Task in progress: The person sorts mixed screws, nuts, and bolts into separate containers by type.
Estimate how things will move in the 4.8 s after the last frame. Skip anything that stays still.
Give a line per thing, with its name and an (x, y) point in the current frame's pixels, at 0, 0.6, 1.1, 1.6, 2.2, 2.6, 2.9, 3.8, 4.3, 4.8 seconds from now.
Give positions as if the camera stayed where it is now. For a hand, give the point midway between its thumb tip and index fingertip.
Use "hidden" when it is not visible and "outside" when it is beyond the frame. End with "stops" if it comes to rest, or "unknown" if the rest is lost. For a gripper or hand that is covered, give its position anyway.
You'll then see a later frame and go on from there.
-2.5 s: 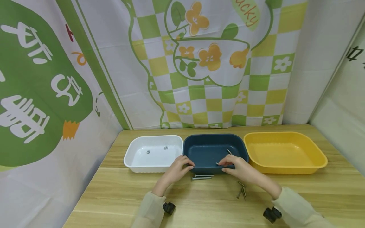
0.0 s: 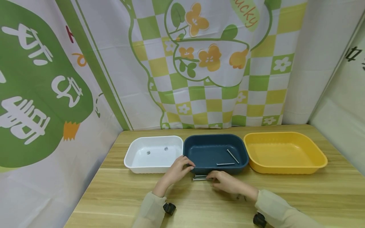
long silver bolt: (202, 179) (204, 186) (204, 187) (206, 186) (210, 182) (213, 175) (215, 170) (218, 158) (218, 156) (218, 154)
right hand: (211, 181) (212, 184) (211, 185) (213, 185) (218, 181) (220, 175) (223, 170) (225, 159) (225, 155) (225, 154)

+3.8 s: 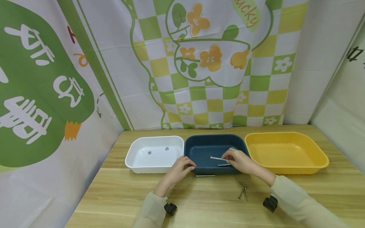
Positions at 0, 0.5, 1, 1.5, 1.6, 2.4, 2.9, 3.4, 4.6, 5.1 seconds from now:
right hand: (226, 159) (226, 155) (226, 154) (224, 155) (223, 156) (220, 169) (217, 176) (213, 178) (210, 178) (209, 182)

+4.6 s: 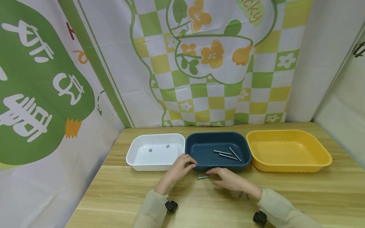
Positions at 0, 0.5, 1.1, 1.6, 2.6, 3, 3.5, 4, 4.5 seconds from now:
long silver bolt: (206, 177) (207, 180) (208, 187) (209, 189) (214, 181) (216, 173) (218, 166) (220, 159) (219, 156)
right hand: (211, 177) (210, 181) (209, 187) (209, 188) (214, 180) (217, 173) (219, 166) (220, 159) (220, 155)

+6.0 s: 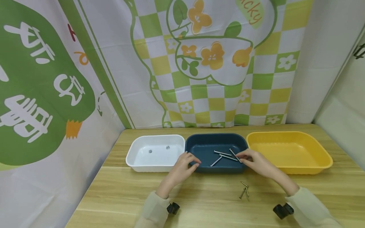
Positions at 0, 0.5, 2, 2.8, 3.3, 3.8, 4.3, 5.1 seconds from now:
left hand: (202, 163) (217, 167) (246, 187) (246, 189) stops
right hand: (240, 157) (255, 157) (293, 161) (298, 165) stops

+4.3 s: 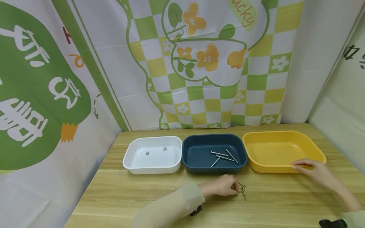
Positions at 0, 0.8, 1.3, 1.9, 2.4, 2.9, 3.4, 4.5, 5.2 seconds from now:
small brass screw: (239, 191) (239, 189) (244, 187) (253, 182) (260, 172) (265, 165) (266, 162) (253, 154) (253, 154)
left hand: (239, 191) (240, 189) (245, 186) (254, 181) (260, 170) (265, 164) (266, 161) (263, 165) (261, 178)

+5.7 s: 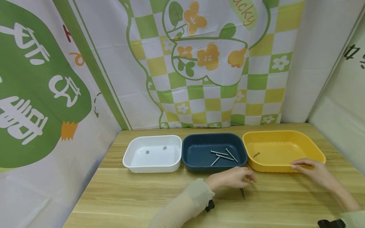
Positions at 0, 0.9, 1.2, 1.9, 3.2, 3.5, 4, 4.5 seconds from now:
small brass screw: (241, 184) (241, 184) (241, 184) (242, 185) (246, 182) (249, 181) (254, 178) (259, 170)
left hand: (254, 183) (244, 184) (242, 184) (243, 183) (245, 183) (249, 182) (255, 179) (259, 170)

